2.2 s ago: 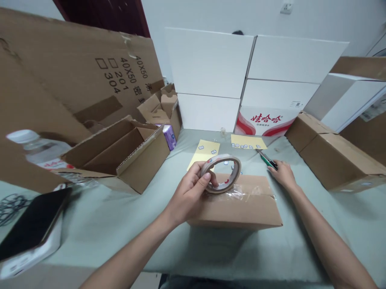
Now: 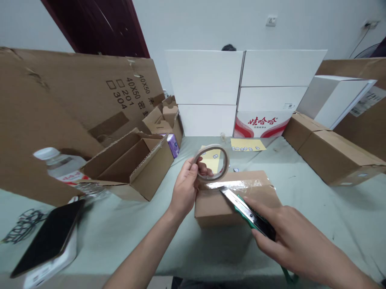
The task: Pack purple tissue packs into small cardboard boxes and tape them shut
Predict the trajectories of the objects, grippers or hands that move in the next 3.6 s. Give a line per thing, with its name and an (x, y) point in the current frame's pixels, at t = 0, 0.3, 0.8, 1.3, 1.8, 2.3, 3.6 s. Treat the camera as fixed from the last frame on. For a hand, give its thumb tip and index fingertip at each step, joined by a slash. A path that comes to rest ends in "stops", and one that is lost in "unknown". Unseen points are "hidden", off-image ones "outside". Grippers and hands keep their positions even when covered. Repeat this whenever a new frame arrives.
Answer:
clear tape roll: (212, 163) (191, 167) (185, 184) stops
green utility knife: (252, 218) (273, 157) (262, 170) stops
small cardboard box: (235, 199) (235, 199) (235, 199) (235, 199) (281, 207) hidden (219, 188)
left hand: (199, 160)/(202, 160) (184, 158)/(187, 159) (184, 165)/(185, 163) (206, 225)/(189, 177) (180, 207)/(185, 190) (225, 218)/(228, 201) (221, 229)/(220, 211)
right hand: (257, 226)/(241, 200) (277, 168)/(275, 163) (266, 163)/(262, 158) (270, 212)/(262, 164) (327, 244)/(331, 199) unknown

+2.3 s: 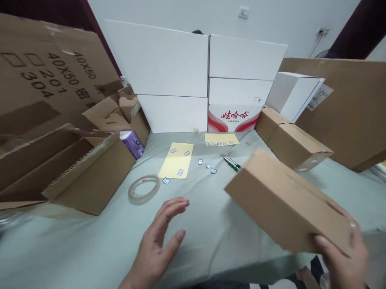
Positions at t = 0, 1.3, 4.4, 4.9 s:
left hand: (182, 227)/(186, 206) (177, 240)/(174, 220) (150, 209)/(151, 197) (140, 204)/(145, 200)

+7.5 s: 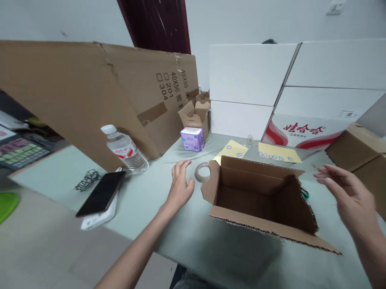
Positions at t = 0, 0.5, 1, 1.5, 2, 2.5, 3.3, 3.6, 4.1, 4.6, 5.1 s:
purple tissue pack: (192, 139) (192, 138) (226, 142) (265, 198) (265, 198) hidden hidden hidden hidden hidden hidden
left hand: (191, 179)/(193, 164) (198, 132)/(193, 128) (217, 156)/(206, 117) (197, 193)/(194, 174) (235, 225)/(226, 189) (228, 195)/(229, 181) (237, 194)/(243, 187) (238, 192)/(245, 189) (238, 191)/(244, 192) (221, 188)/(229, 183) (205, 184)/(211, 175)
right hand: (325, 180)/(322, 167) (322, 214)/(315, 185) (313, 218)/(322, 143) (289, 218)/(279, 173) (287, 192)/(287, 167) (301, 197)/(284, 188) (280, 202)/(271, 193) (270, 192)/(267, 197) (267, 196)/(263, 200) (282, 203)/(269, 187) (299, 203)/(289, 188)

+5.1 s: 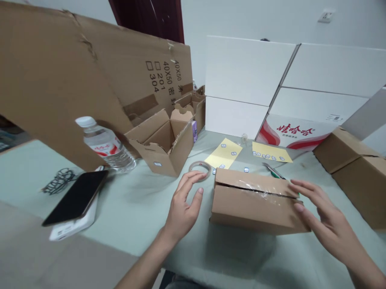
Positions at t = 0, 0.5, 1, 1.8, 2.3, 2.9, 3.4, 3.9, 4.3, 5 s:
clear tape roll: (200, 169) (200, 169) (200, 169) (200, 170) (229, 166) (283, 217) (282, 220) (281, 218) (283, 221) (285, 231)
small cardboard box: (256, 202) (256, 202) (256, 202) (256, 206) (268, 215) stops
left hand: (200, 186)/(207, 176) (228, 212)/(237, 198) (230, 212)/(239, 198) (202, 180)/(205, 177) (221, 177)/(225, 184) (282, 227)/(269, 238) (277, 243)/(280, 243) (264, 238)/(283, 233) (258, 231)/(282, 225) (268, 232)/(265, 239)
right hand: (295, 203)/(285, 188) (293, 214)/(292, 189) (290, 216)/(290, 191) (292, 222)/(291, 194) (318, 211)/(319, 186) (292, 208)/(277, 190) (289, 206)/(276, 191) (291, 209)/(283, 194) (297, 224)/(289, 216) (296, 235)/(290, 215)

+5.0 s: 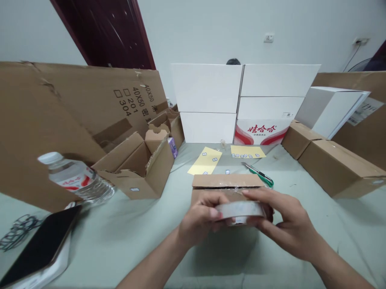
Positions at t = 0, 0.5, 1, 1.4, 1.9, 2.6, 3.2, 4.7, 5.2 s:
clear tape roll: (240, 212) (240, 204) (241, 207) (249, 189) (240, 190) (242, 193) (242, 191) (242, 183) (232, 183)
left hand: (224, 215)/(227, 223) (223, 208)/(226, 216) (222, 212)/(223, 222) (225, 182)/(224, 181) (220, 180)/(224, 183) (223, 184)/(222, 188) (223, 184)/(224, 189) (223, 179)/(218, 186) (220, 185)/(221, 190)
right hand: (249, 212)/(242, 198) (254, 203)/(245, 194) (252, 204)/(246, 202) (265, 195)/(259, 189) (258, 197)/(244, 193) (257, 198)/(248, 193) (254, 197)/(248, 192) (251, 184)/(246, 179) (226, 178)/(223, 177)

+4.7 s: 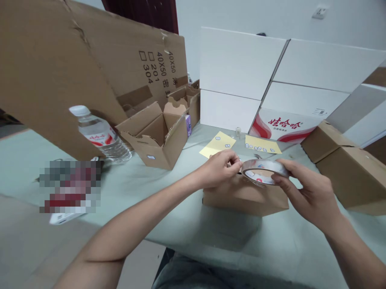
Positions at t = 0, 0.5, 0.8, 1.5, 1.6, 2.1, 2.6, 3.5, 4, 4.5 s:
clear tape roll: (264, 172) (249, 170) (245, 170) (243, 166) (243, 167) (289, 148) (261, 169) (264, 176) stops
small cardboard box: (242, 193) (242, 193) (242, 193) (242, 193) (242, 193) (245, 187) (243, 182) (230, 199) stops
small blue and white label: hidden hidden hidden hidden hidden hidden hidden (255, 204) (248, 204) (273, 192)
left hand: (242, 164)/(237, 169) (236, 169)/(235, 175) (236, 171)/(235, 173) (239, 177)/(235, 165) (240, 176)/(237, 164) (247, 185)/(241, 163) (259, 203)/(270, 171) (212, 204)/(241, 162) (204, 205)/(240, 164) (206, 205)/(236, 163)
right hand: (277, 174)/(271, 168) (248, 163)/(243, 162) (242, 164)/(241, 163) (245, 158)/(238, 150) (245, 159)/(239, 150) (318, 133)/(298, 138) (264, 160)/(264, 157) (261, 202)/(262, 203) (251, 201)/(253, 210) (281, 193)/(281, 199)

